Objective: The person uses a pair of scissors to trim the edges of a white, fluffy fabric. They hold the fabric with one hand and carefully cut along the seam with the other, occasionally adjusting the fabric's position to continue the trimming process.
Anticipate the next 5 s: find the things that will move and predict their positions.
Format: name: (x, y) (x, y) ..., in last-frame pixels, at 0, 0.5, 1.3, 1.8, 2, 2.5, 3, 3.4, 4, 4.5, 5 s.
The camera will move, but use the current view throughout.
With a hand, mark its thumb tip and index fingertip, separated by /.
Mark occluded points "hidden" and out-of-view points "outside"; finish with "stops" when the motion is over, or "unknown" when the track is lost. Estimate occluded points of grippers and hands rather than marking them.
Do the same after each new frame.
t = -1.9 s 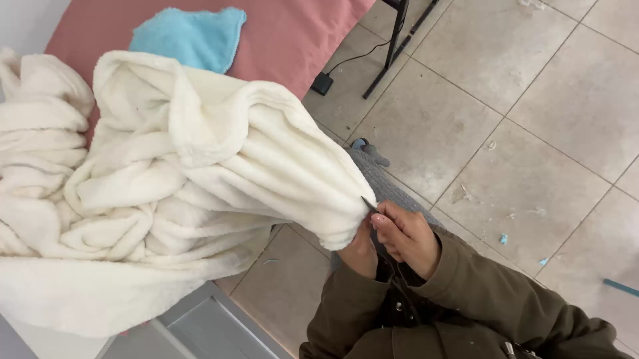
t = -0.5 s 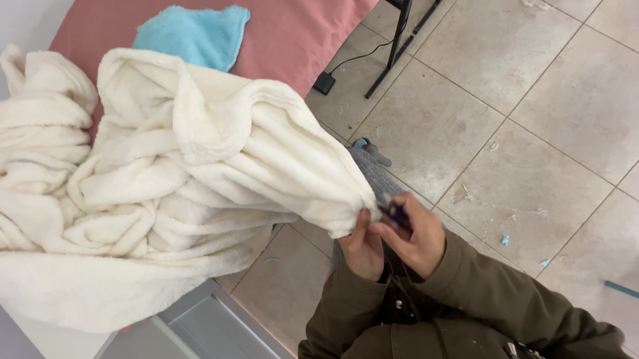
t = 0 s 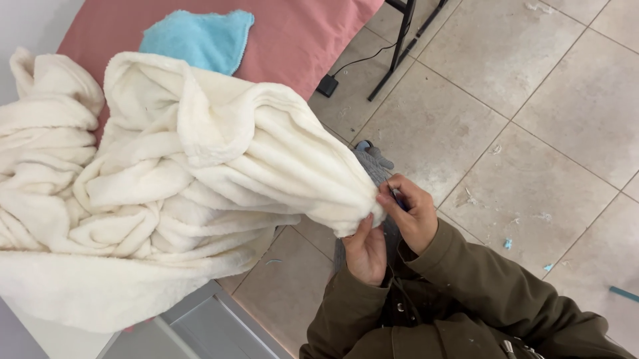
small dark blue thread scissors: (397, 198) (394, 209) (396, 212) (399, 192) (401, 191) (391, 207) (406, 206) (391, 222) (391, 222) (393, 220) (395, 209)
left hand: (367, 216)/(348, 193) (359, 211)/(340, 191) (361, 218)/(343, 201) (359, 217)/(339, 194) (358, 215)/(342, 192) (363, 213)/(351, 193) (363, 214)/(345, 191) (364, 215)/(349, 196) (365, 218)/(352, 200) (368, 219)/(353, 202) (369, 218)/(358, 203)
right hand: (380, 199)/(383, 198) (374, 212)/(379, 198) (366, 220)/(378, 198) (383, 193)/(379, 196) (386, 193)/(380, 197) (368, 210)/(374, 199) (399, 210)/(394, 200) (383, 228)/(387, 216) (383, 226)/(385, 216) (384, 224)/(386, 220) (375, 225)/(383, 199)

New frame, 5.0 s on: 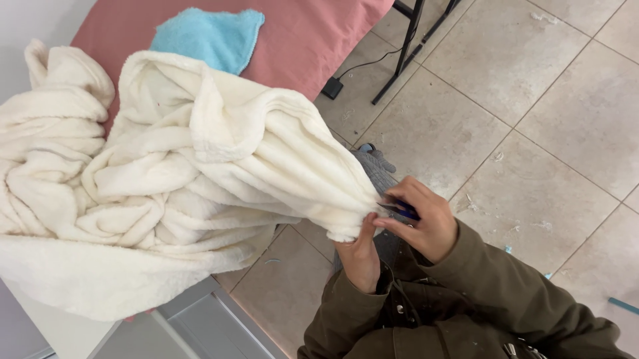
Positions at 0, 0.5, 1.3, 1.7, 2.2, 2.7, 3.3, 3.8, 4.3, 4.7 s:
small dark blue thread scissors: (399, 207) (402, 197) (395, 201) (389, 219) (388, 218) (387, 215) (387, 202) (409, 178) (395, 139) (393, 200)
left hand: (372, 215)/(362, 201) (364, 213)/(351, 189) (361, 211)/(341, 189) (364, 212)/(345, 194) (363, 215)/(354, 203) (367, 216)/(355, 202) (366, 214)/(350, 196) (316, 218)/(329, 192) (423, 282)/(435, 265) (323, 196)/(313, 176)
right hand: (378, 223)/(387, 196) (384, 197)/(387, 196) (375, 202)/(379, 196) (378, 229)/(384, 211) (377, 222)/(381, 211) (379, 216)/(380, 211) (371, 207)/(375, 197) (397, 180)/(395, 182) (378, 140)/(382, 135) (382, 203)/(381, 195)

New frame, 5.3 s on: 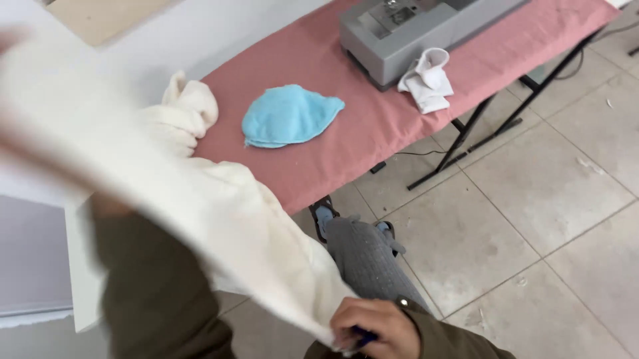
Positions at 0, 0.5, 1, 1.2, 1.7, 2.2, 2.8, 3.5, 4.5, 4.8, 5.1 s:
white fluffy fabric: (195, 199) (217, 201) (222, 203) (224, 212) (214, 248) (218, 228) (218, 223) (211, 227) (215, 226) stops
small dark blue thread scissors: (361, 336) (417, 276) (411, 256) (423, 248) (407, 242) (401, 280) (392, 289) (381, 312) (380, 306) (383, 305) (377, 294)
left hand: (159, 90)/(173, 80) (326, 165)/(331, 138) (360, 270)/(346, 251) (304, 275)/(300, 259) outside (368, 289)/(359, 280) (364, 287)/(361, 283) (362, 298)/(360, 297) stops
right hand: (361, 343)/(341, 334) (402, 276)/(397, 276) (393, 255)/(388, 253) (404, 248)/(396, 245) (387, 242)/(387, 242) (384, 279)/(380, 278) (371, 286)/(376, 278) (373, 319)/(378, 302) (369, 310)/(373, 302) (375, 306)/(373, 305) (363, 299)/(368, 277)

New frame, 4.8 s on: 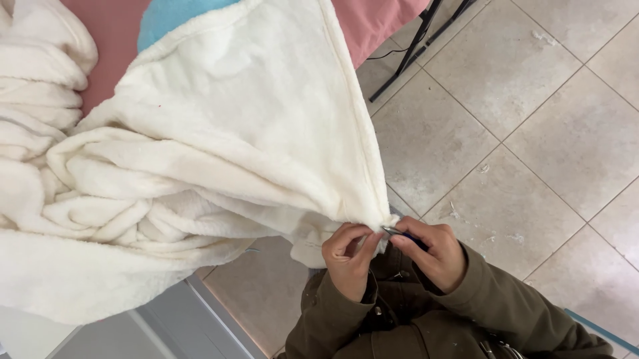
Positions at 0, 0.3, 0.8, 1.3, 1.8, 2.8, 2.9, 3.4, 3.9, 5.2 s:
white fluffy fabric: (185, 179) (187, 178) (187, 178) (191, 170) (189, 165) (184, 162) (184, 164) (186, 169) (187, 173) (191, 176)
small dark blue thread scissors: (404, 235) (402, 228) (412, 209) (411, 219) (414, 206) (408, 206) (401, 219) (406, 231) (413, 228) (405, 242)
left hand: (381, 235)/(378, 231) (379, 234)/(377, 233) (373, 233)/(372, 231) (380, 216)/(360, 199) (352, 199)/(355, 180) (349, 225)/(338, 199) (355, 222)/(346, 197) (376, 227)/(376, 217) (383, 227)/(378, 217) (381, 235)/(374, 224)
right hand: (396, 238)/(392, 237) (385, 236)/(390, 211) (395, 214)/(395, 208) (395, 219)/(396, 214) (398, 208)/(398, 200) (396, 201)/(398, 194) (393, 220)/(393, 207) (393, 228)/(393, 212) (400, 222)/(398, 213) (397, 247)/(399, 234)

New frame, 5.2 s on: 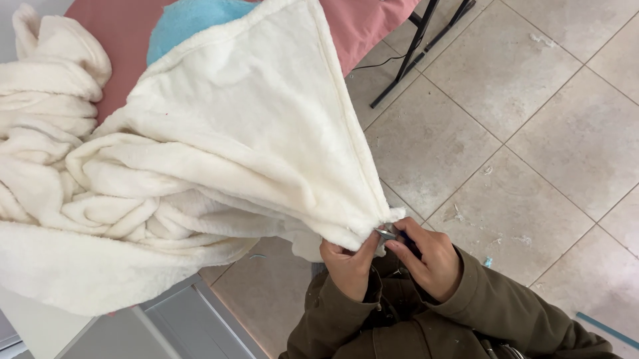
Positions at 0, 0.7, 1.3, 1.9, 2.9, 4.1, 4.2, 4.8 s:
small dark blue thread scissors: (399, 237) (400, 234) (402, 219) (411, 224) (413, 241) (420, 232) (418, 242) (415, 206)
left hand: (375, 231)/(368, 220) (383, 235)/(379, 228) (382, 234)/(374, 221) (383, 229)/(379, 212) (384, 237)/(383, 228) (385, 235)/(382, 222) (385, 235)/(383, 223) (379, 230)/(375, 213)
right hand: (391, 242)/(393, 230) (398, 236)/(388, 237) (386, 223)/(390, 210) (392, 222)/(394, 223) (405, 246)/(403, 238) (408, 241)/(408, 226) (399, 263)/(403, 236) (398, 208)/(402, 202)

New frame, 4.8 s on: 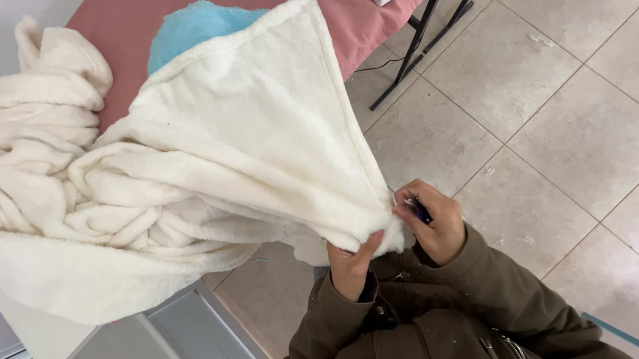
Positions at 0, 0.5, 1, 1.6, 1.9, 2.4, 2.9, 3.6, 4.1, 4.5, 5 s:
small dark blue thread scissors: (413, 206) (414, 211) (411, 220) (405, 239) (404, 238) (402, 234) (407, 221) (413, 218) (402, 252) (405, 238) (411, 230)
left hand: (378, 231)/(374, 214) (373, 221)/(376, 216) (378, 228)/(378, 221) (379, 231)/(379, 222) (379, 230)/(381, 223) (382, 232)/(381, 223) (382, 231)/(382, 223) (386, 229)/(385, 218) (383, 231)/(379, 225) stops
right hand: (396, 209)/(401, 203) (399, 211)/(399, 206) (395, 221)/(397, 208) (395, 249)/(400, 233) (395, 247)/(399, 233) (396, 237)/(388, 239) (389, 226)/(396, 208) (394, 224)/(394, 217) (395, 264)/(395, 250) (400, 247)/(397, 235) (402, 233)/(395, 232)

